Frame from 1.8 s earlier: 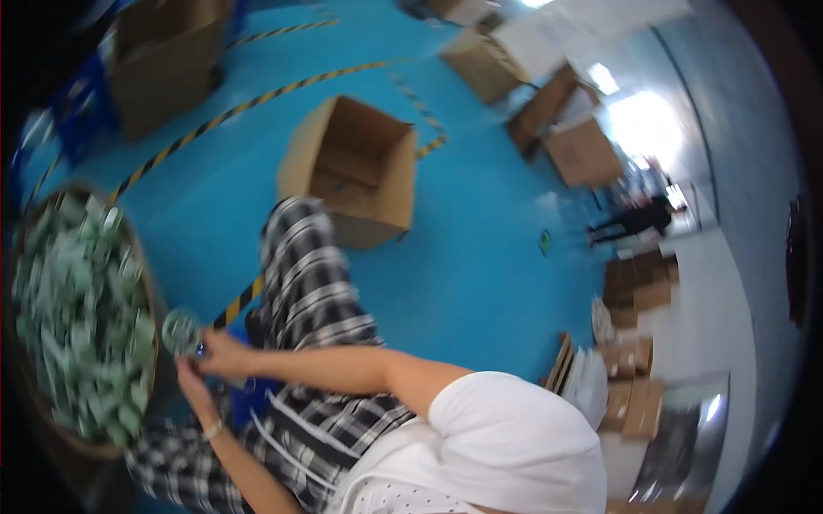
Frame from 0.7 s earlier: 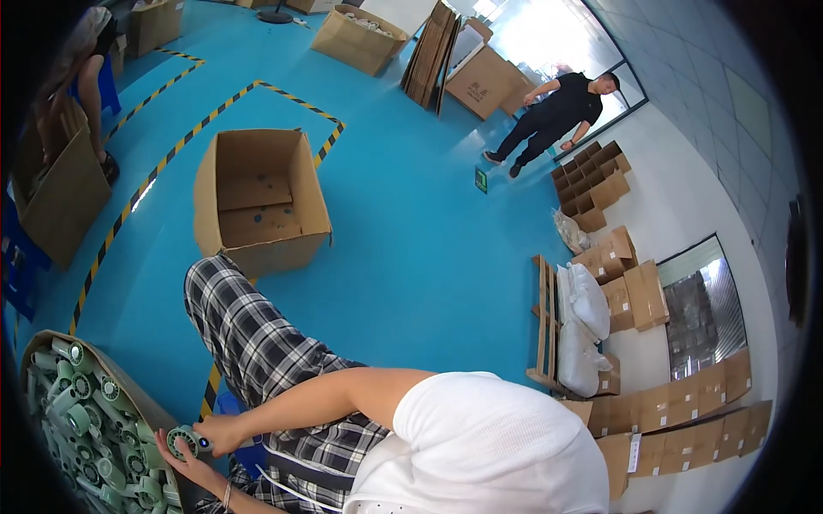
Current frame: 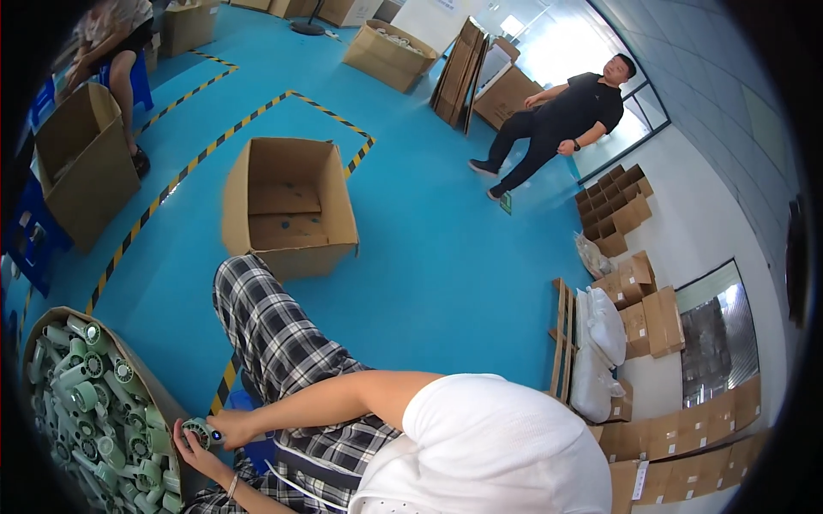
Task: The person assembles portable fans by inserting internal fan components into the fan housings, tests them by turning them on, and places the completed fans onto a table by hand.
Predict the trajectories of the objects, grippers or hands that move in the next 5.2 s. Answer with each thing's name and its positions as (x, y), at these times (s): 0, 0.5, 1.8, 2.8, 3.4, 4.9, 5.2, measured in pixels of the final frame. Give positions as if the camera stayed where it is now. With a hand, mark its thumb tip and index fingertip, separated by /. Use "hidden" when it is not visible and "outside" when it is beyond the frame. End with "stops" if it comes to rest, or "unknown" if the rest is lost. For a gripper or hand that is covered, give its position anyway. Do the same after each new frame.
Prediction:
mint green handheld fan: (210, 436) (212, 432) (211, 433) (207, 436) (208, 436) (204, 430) (202, 420)
left hand: (181, 430)/(177, 420) (187, 429)/(182, 420) (192, 427)/(179, 420) (188, 432)/(177, 424) (175, 440)/(164, 424) (194, 426)/(164, 420) (196, 424)/(145, 437)
right hand: (230, 450)/(217, 427) (231, 446)/(219, 427) (230, 445)/(208, 421) (226, 450)/(209, 428) (225, 449)/(209, 428) (221, 444)/(212, 425) (214, 436)/(209, 419)

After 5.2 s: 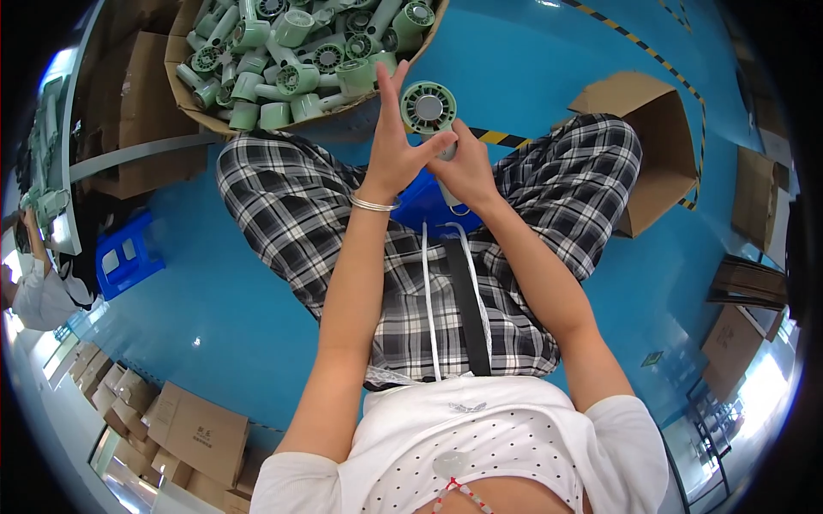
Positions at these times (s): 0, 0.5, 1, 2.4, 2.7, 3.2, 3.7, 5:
mint green handheld fan: (437, 131) (696, 210) (598, 94) (410, 114) (410, 114) (387, 116) (120, 200) (54, 245)
left hand: (454, 133)/(386, 63) (405, 98)/(396, 79) (405, 90)/(400, 82) (398, 112)/(402, 113) (399, 113)/(402, 116) (388, 116)/(395, 115) (119, 193)/(143, 181) (64, 185)/(47, 230)
right hand: (423, 152)/(441, 140) (577, 58)/(475, 30) (680, 135)/(634, 72) (415, 122)/(407, 114) (413, 123)/(405, 115) (397, 130)/(391, 112) (424, 126)/(417, 112) (422, 154)/(417, 142)

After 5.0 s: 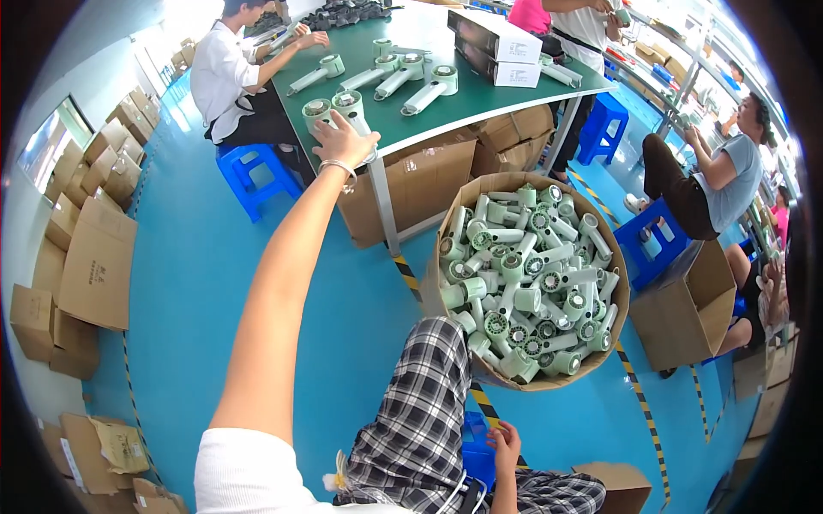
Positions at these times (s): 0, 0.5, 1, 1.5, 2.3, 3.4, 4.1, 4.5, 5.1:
mint green handheld fan: (502, 312) (502, 312) (502, 312) (496, 319) (530, 451) (525, 447) (521, 458) (521, 464) (524, 465)
round silver wired fan component: hidden hidden hidden hidden (537, 446) (550, 468) (553, 465) (545, 468) (547, 469)
left hand: (380, 136)/(331, 111) (370, 130)/(331, 105) (512, 329)/(496, 300) (491, 344)/(493, 315) (503, 435)/(518, 411) (511, 465)/(511, 451) (505, 476)/(508, 462) (504, 482)/(508, 469) (509, 485)/(511, 471)
right hand: (496, 432)/(500, 423) (493, 436)/(497, 428) (493, 433)/(496, 426) (492, 429)/(494, 423) (505, 475)/(516, 462) (538, 477)/(561, 463) (547, 475)/(563, 460) (546, 482)/(554, 463) (542, 476)/(553, 465)

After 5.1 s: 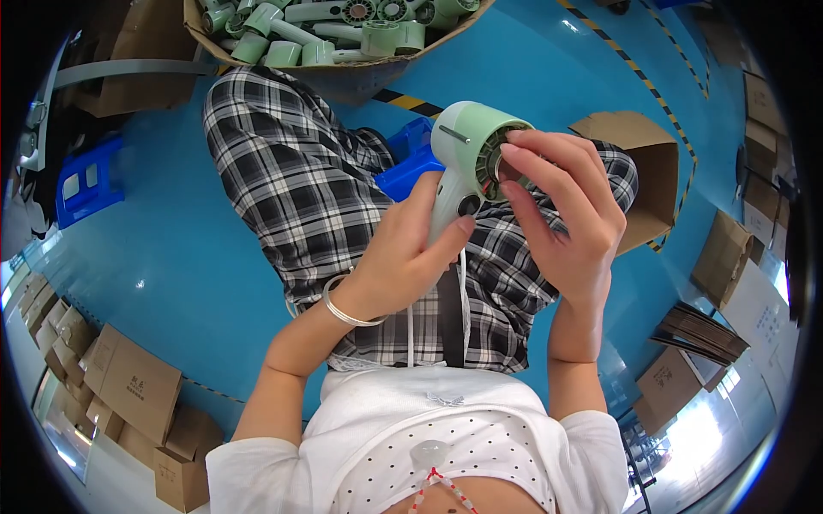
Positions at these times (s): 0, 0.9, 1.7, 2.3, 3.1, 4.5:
mint green handheld fan: (460, 180) (443, 134) stops
round silver wired fan component: (509, 167) (449, 92) stops
left hand: (468, 223)/(462, 192) (446, 145)/(455, 130) (447, 146)/(451, 124) unknown
right hand: (512, 183)/(515, 157) (469, 132)/(453, 103) (456, 141)/(455, 99) stops

